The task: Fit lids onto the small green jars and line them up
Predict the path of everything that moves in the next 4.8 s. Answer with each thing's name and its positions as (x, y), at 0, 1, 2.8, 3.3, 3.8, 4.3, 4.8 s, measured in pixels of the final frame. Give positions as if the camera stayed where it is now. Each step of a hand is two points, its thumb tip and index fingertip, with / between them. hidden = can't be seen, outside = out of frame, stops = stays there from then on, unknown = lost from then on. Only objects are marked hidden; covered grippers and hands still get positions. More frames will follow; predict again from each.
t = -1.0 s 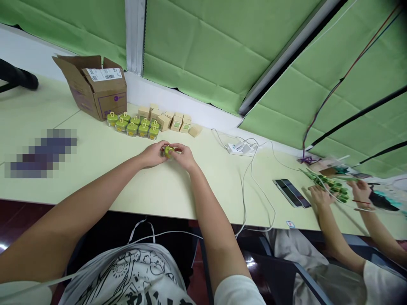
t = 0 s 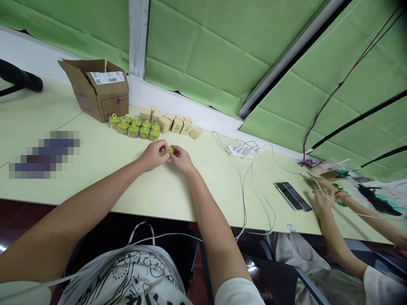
green jar lid: (171, 151) (165, 132) stops
left hand: (167, 154)/(165, 152) (170, 168)/(163, 166) unknown
right hand: (168, 153)/(168, 148) (166, 137)/(169, 129) (171, 135)/(173, 132) (172, 135)/(174, 132) (173, 135)/(174, 133) (173, 133)/(171, 131) (166, 135)/(164, 129)

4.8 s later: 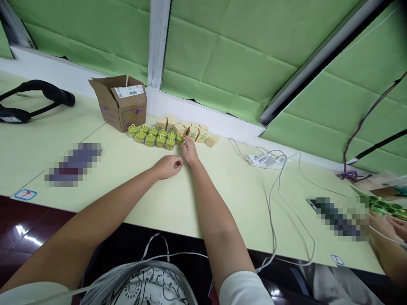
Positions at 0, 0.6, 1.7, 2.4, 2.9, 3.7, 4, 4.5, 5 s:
green jar lid: (179, 138) (179, 139) (176, 157) (191, 157) (190, 155) (186, 154) (187, 154) (187, 154) hidden
small clear jar: (179, 142) hidden (176, 162) (174, 158) hidden hidden hidden hidden hidden
left hand: (180, 167)/(181, 167) (180, 166)/(181, 168) (181, 165)/(179, 152) (179, 164)/(177, 154) (186, 158)/(185, 150) (182, 159)/(185, 150) (183, 158)/(187, 151) (185, 159)/(189, 153) (186, 160)/(187, 152)
right hand: (182, 143)/(179, 138) (180, 143)/(177, 136) (179, 154)/(179, 155) (195, 153)/(196, 155) (191, 152)/(193, 153) (184, 154)/(184, 150) (185, 155)/(185, 148) stops

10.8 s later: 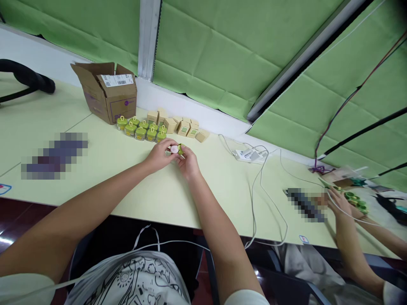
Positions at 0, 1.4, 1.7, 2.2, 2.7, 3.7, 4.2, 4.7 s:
left hand: (176, 154)/(178, 146) (172, 155)/(173, 154) (170, 156)/(171, 156) (177, 157)/(179, 144) (177, 156)/(180, 143) (177, 155)/(179, 143) (179, 156)/(181, 145) (178, 153)/(178, 140)

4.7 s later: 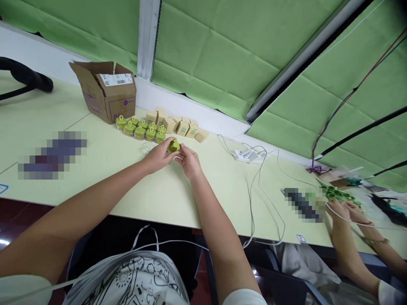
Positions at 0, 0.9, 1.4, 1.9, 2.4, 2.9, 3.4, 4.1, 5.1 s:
green jar lid: (174, 147) (176, 147) (174, 146) (174, 146) (175, 146) (178, 148) (181, 152) (177, 159) (178, 160)
small yellow ring handle: (178, 158) hidden hidden hidden hidden (176, 157) (171, 148) hidden (169, 162)
left hand: (177, 153)/(177, 140) (175, 153)/(179, 144) (174, 149)/(178, 145) (172, 148)/(175, 147) (172, 148)/(175, 148) (174, 150)/(175, 151) (172, 148)/(174, 146) (169, 162)/(169, 164) (165, 139)/(152, 146)
right hand: (180, 143)/(178, 146) (175, 146)/(176, 143) (176, 146)/(175, 142) (174, 146)/(174, 145) (174, 146)/(175, 145) (176, 145)/(176, 146) (182, 151)/(180, 148) (183, 156)/(181, 152) (192, 151)/(202, 156)

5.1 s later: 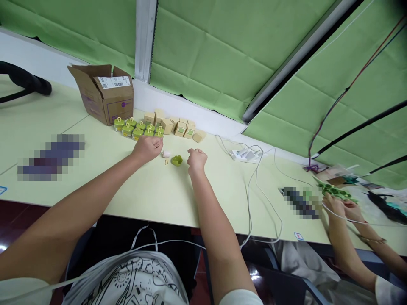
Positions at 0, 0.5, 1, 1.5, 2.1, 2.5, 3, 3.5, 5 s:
small yellow ring handle: (167, 162) (167, 162) (167, 162) (167, 162) (167, 162) (172, 159) (178, 156) (184, 153) hidden
left hand: (163, 140)/(149, 147) (170, 146)/(160, 141) (170, 147)/(155, 153) (167, 146)/(162, 160) (170, 148)/(162, 160) (167, 143)/(169, 142) (165, 144)/(170, 143) (165, 143)/(170, 143) (172, 150)/(163, 158)
right hand: (189, 152)/(199, 156) (199, 144)/(197, 154) (193, 142)/(198, 154) (189, 147)/(184, 156) (180, 147)/(178, 160) (167, 161)/(167, 159) (167, 162)/(166, 161) (180, 149)/(181, 149) (178, 151)/(176, 154)

